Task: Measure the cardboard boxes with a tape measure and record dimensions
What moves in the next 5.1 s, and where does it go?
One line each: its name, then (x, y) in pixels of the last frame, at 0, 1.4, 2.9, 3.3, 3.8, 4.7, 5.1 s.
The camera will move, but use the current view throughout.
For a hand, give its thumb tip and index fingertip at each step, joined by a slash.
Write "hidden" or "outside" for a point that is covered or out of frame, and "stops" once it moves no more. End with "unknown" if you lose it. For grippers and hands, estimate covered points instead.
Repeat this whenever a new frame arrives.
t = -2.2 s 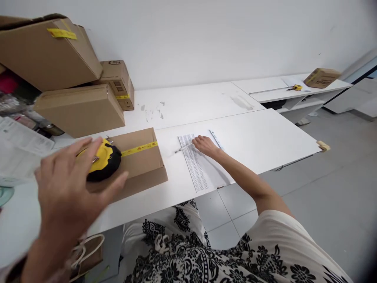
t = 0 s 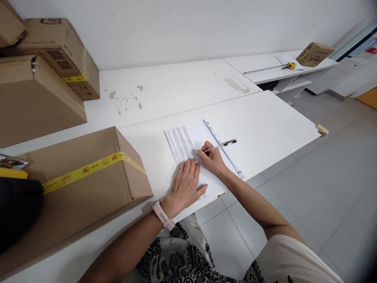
yellow and black tape measure: (16, 206) (16, 206) (16, 206) (16, 206) (16, 206) outside hidden
cardboard box with yellow tape: (72, 190) (72, 190) (72, 190) (72, 190) (72, 190) (72, 190) (62, 198)
pen with black cap: (217, 147) (217, 147) (218, 146) (218, 146) (221, 149) (178, 148) (178, 148)
right hand: (198, 151)/(204, 154) (199, 151)/(205, 153) (200, 150)/(205, 153) (200, 150)/(205, 153) (202, 146)/(203, 147) (154, 186)/(151, 171) (130, 226)/(130, 188)

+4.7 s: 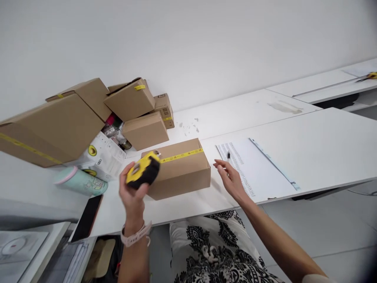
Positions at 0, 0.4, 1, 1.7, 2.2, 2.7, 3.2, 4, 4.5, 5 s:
yellow and black tape measure: (143, 171) (115, 200) (155, 166) (200, 157) (191, 160) (125, 171) (113, 171) stops
cardboard box with yellow tape: (177, 167) (172, 167) (184, 182) (160, 181) stops
left hand: (146, 179)/(134, 162) (90, 217)/(115, 184) (138, 166)/(151, 163) (203, 147)/(200, 155) (192, 152)/(192, 158) (115, 166)/(121, 167) (100, 168)/(109, 170) (102, 163)/(109, 164) (101, 163)/(106, 165) (100, 165)/(106, 166)
right hand: (218, 166)/(214, 160) (208, 179)/(205, 165) (214, 155)/(210, 156) (215, 151)/(208, 150) (202, 156)/(193, 157) (194, 161)/(189, 160) (190, 162)/(186, 161) (191, 163)/(185, 161) (192, 164)/(186, 161) (195, 170)/(188, 171)

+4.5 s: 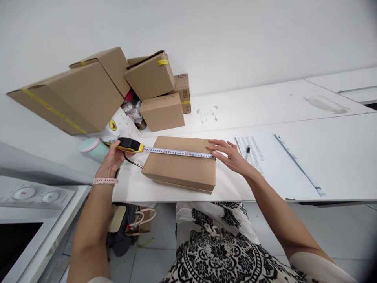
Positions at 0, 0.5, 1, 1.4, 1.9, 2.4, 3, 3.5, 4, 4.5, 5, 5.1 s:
yellow and black tape measure: (130, 145) (129, 147) (129, 146) (120, 152) (149, 191) (149, 196) (150, 204) (137, 181) (147, 157) (144, 151) (145, 157) (151, 157)
cardboard box with yellow tape: (180, 164) (180, 164) (180, 164) (180, 164) (193, 148) (191, 149) (191, 150) (191, 150) (193, 149) (191, 137) (197, 160) (197, 162)
left hand: (122, 138)/(126, 141) (121, 140)/(126, 142) (122, 139)/(127, 142) (109, 149)/(119, 146) (136, 189)/(143, 179) (142, 192)/(146, 182) (145, 204)/(145, 195) (128, 185)/(134, 173) (132, 156)/(143, 148) (126, 151)/(143, 137) (129, 158)/(145, 145) (133, 155)/(148, 145)
right hand: (214, 152)/(207, 148) (217, 158)/(209, 158) (215, 160)/(210, 159) (204, 184)/(203, 162) (214, 152)/(210, 146) (214, 123)/(207, 120) (203, 127)/(200, 130) (236, 131)/(230, 123) (213, 167)/(218, 148) (220, 148)/(216, 145) (227, 146)/(231, 145) (228, 141)/(233, 148)

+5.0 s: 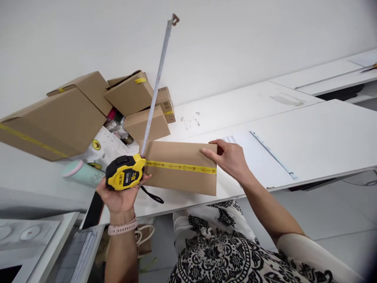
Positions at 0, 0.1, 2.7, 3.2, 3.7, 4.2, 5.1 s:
yellow and black tape measure: (125, 173) (131, 171) (167, 257) (153, 160) (160, 152) (153, 149) (153, 149)
cardboard box with yellow tape: (180, 167) (180, 169) (165, 158) stops
pen with black cap: (224, 155) (224, 155) (224, 155) (224, 155) (228, 159) (268, 141) (265, 144)
left hand: (107, 176)/(125, 161) (112, 173)/(128, 161) outside/(153, 216) (162, 169)/(149, 144) (174, 152)/(163, 140) (249, 175)/(255, 166) (260, 178)/(250, 163)
right hand: (202, 150)/(207, 148) (202, 145)/(209, 151) (192, 148)/(183, 148) (229, 168)/(226, 160) (226, 155)/(225, 151) (254, 143)/(254, 142) (246, 149)/(252, 153)

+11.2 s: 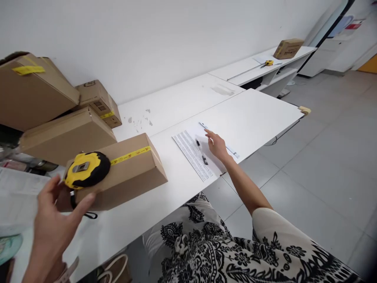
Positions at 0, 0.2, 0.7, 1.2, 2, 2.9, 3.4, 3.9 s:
yellow and black tape measure: (87, 170) (92, 168) (91, 170) (36, 226) (39, 229) (66, 229) (65, 216) (68, 214)
cardboard box with yellow tape: (121, 171) (121, 171) (127, 172) (120, 176) (133, 195) (136, 191) stops
right hand: (210, 140)/(204, 131) (200, 153)/(196, 145) (163, 179)/(160, 167) (155, 180)/(156, 160) (150, 154)/(155, 160) (155, 150)/(165, 155) (151, 153)/(156, 156) (148, 155)/(154, 154)

